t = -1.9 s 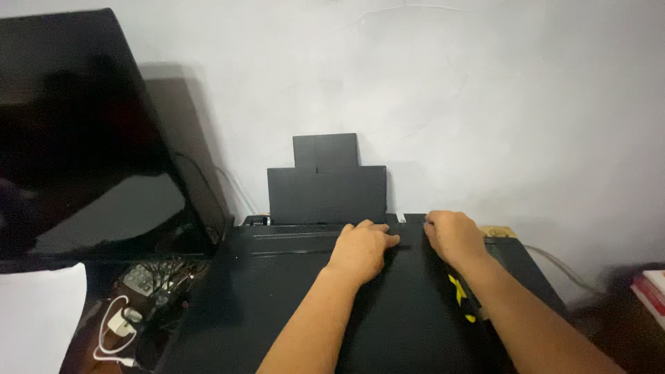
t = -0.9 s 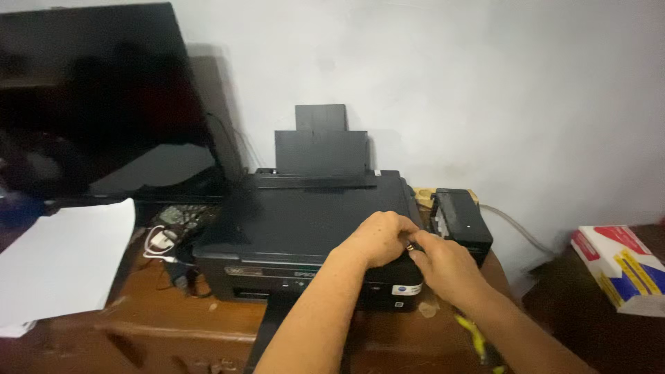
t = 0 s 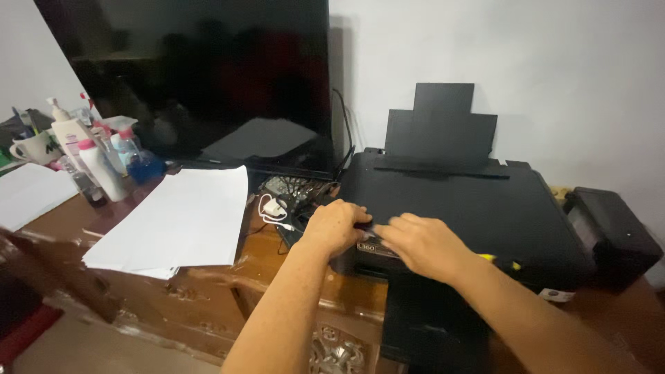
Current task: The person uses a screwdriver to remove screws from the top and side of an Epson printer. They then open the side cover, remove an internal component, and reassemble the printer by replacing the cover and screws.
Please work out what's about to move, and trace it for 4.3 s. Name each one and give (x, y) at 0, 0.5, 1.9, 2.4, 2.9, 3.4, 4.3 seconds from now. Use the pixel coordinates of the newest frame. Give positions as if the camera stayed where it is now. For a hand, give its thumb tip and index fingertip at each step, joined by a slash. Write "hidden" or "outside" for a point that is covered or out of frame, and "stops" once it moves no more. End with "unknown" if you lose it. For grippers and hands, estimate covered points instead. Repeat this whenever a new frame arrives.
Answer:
black and yellow toothbrush: (457, 252) (440, 250) (402, 218) (435, 243) (513, 235) (569, 200) (566, 201)
left hand: (362, 239)/(367, 217) (369, 239)/(371, 213) (336, 207)/(340, 198) (394, 226)/(400, 207) (460, 216)/(468, 209) (515, 184)/(523, 180) (521, 192)/(529, 187)
right hand: (384, 246)/(378, 230) (373, 239)/(370, 225) (343, 207)/(347, 205) (402, 235)/(400, 224) (492, 236)/(475, 212) (565, 201)/(551, 190) (583, 220)/(565, 189)

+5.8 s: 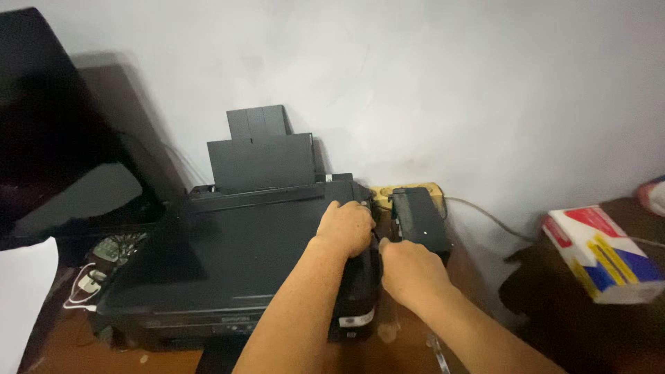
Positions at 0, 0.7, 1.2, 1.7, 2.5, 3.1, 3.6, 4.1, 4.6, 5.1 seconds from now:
black and yellow toothbrush: (382, 245) (382, 249) (382, 251) hidden hidden hidden hidden hidden (362, 179) (368, 180)
left hand: (364, 231)/(374, 227) (356, 203)/(358, 202) (368, 237)/(372, 241) (359, 197)/(363, 198) (360, 192)/(357, 193) (371, 225)/(367, 225) (374, 253)/(373, 249) (364, 210)/(358, 212) (342, 178)/(343, 176) (347, 180)/(350, 179)
right hand: (393, 268)/(390, 256) (372, 222)/(372, 221) (386, 273)/(381, 263) (377, 213)/(375, 212) (375, 207)/(376, 209) (388, 245)/(389, 245) (401, 293)/(388, 278) (383, 227)/(371, 223) (364, 183)/(347, 178) (372, 182)/(355, 180)

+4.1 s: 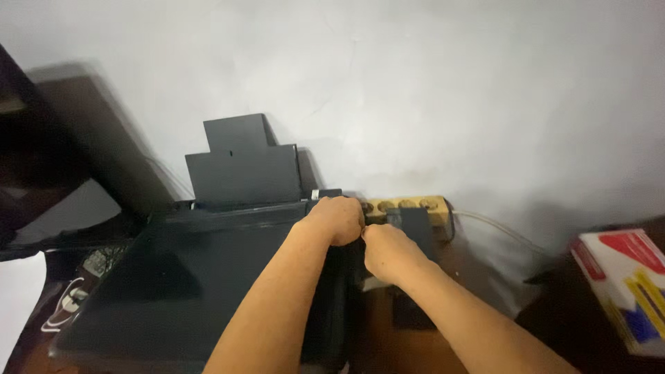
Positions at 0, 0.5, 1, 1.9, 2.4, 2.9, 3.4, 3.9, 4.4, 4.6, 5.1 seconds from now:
black and yellow toothbrush: hidden (358, 194) (367, 194) (361, 196) (424, 212) (429, 217) (426, 232) (364, 226) (364, 222) (364, 215) (424, 225)
left hand: (358, 231)/(353, 232) (338, 192)/(341, 188) (345, 193)/(349, 191) (336, 195)/(339, 191) (396, 227)/(391, 207) (392, 229)/(391, 207) (382, 242)/(390, 209) (341, 223)/(351, 213) (350, 220)/(359, 205) (349, 219)/(358, 204) (388, 246)/(380, 225)
right hand: (378, 253)/(368, 245) (360, 200)/(342, 193) (371, 197)/(353, 193) (364, 202)/(349, 196) (424, 214)/(435, 218) (428, 217)/(450, 232) (420, 232)/(442, 248) (370, 249)/(371, 246) (366, 244)/(368, 242) (365, 234)/(365, 231) (443, 247)/(424, 220)

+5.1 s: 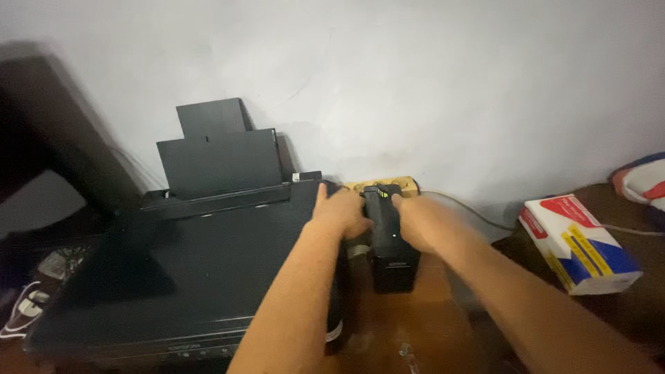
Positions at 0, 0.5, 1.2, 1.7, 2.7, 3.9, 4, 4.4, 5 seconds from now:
black and yellow toothbrush: (400, 204) (399, 210) (381, 185) (367, 167) (395, 160) (412, 174) (405, 177) (419, 210) (424, 192)
black ink tank cover: (389, 222) (389, 222) (389, 222) (389, 222) (397, 212) (421, 224) (410, 225) stops
left hand: (367, 226)/(358, 208) (381, 237)/(369, 219) (373, 207)/(369, 192) (368, 199)/(360, 192) (380, 189)/(364, 184) (371, 217)/(362, 199) (373, 228)/(360, 210) (392, 236)/(366, 221) (394, 239)/(370, 218)
right hand: (418, 222)/(399, 199) (416, 229)/(398, 205) (390, 190)/(388, 185) (342, 116)/(348, 139) (397, 133)/(402, 143) (421, 183)/(424, 185) (416, 192)/(408, 187) (432, 214)/(413, 211) (439, 195)/(428, 196)

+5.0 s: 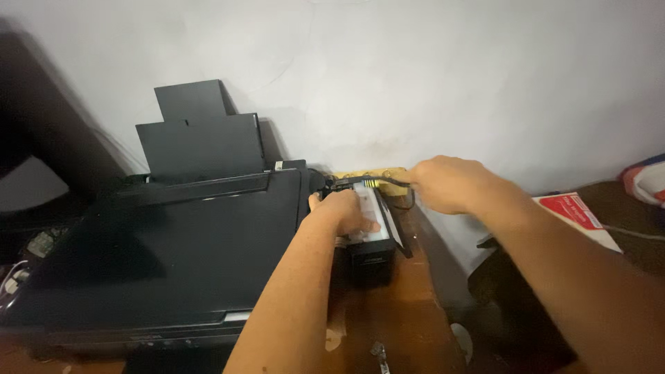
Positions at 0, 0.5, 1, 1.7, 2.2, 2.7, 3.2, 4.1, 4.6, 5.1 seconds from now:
black and yellow toothbrush: (409, 185) (396, 182) (383, 182) (392, 175) (402, 185) (382, 186) (376, 181) (353, 159) (349, 153) (347, 158)
left hand: (378, 234)/(356, 210) (363, 215)/(348, 195) (361, 223)/(342, 196) (365, 223)/(346, 202) (365, 221)/(345, 202) (340, 211)/(345, 190) (316, 202)/(340, 193) (314, 196)/(339, 189) (320, 196)/(326, 200) (312, 198)/(327, 203)
right hand: (424, 189)/(415, 189) (412, 188)/(399, 184) (390, 188)/(390, 185) (405, 175)/(410, 181) (409, 187)/(420, 197) (388, 190)/(394, 190) (376, 188)/(390, 191) (364, 156)/(369, 163) (339, 157)/(344, 159) (341, 162)/(346, 165)

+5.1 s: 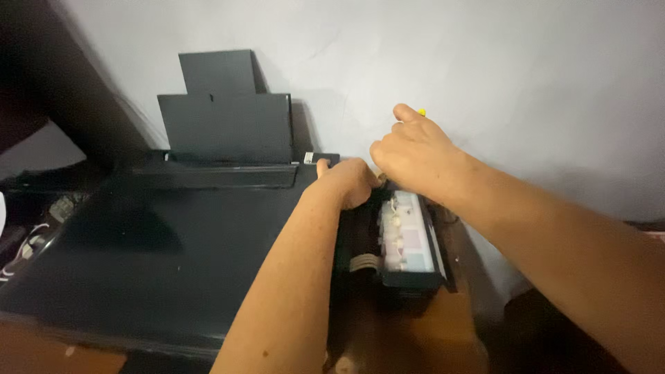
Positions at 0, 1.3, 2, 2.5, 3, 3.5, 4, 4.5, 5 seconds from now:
black and yellow toothbrush: (401, 156) (453, 182) (465, 231) (481, 262) (457, 232) (435, 173) (439, 167) (441, 163) (411, 153)
left hand: (350, 193)/(365, 199) (398, 210)/(397, 181) (421, 273)/(395, 184) (427, 276)/(391, 224) (422, 274)/(393, 237) (369, 182)/(373, 168) (387, 188)/(393, 182) (384, 186)/(393, 183) (370, 161)/(379, 144)
right hand: (393, 160)/(399, 164) (457, 184)/(472, 186) (471, 236)/(494, 257) (487, 268)/(501, 277) (461, 234)/(475, 242) (440, 176)/(458, 181) (440, 171)/(460, 169) (445, 169)/(469, 172) (414, 154)/(430, 164)

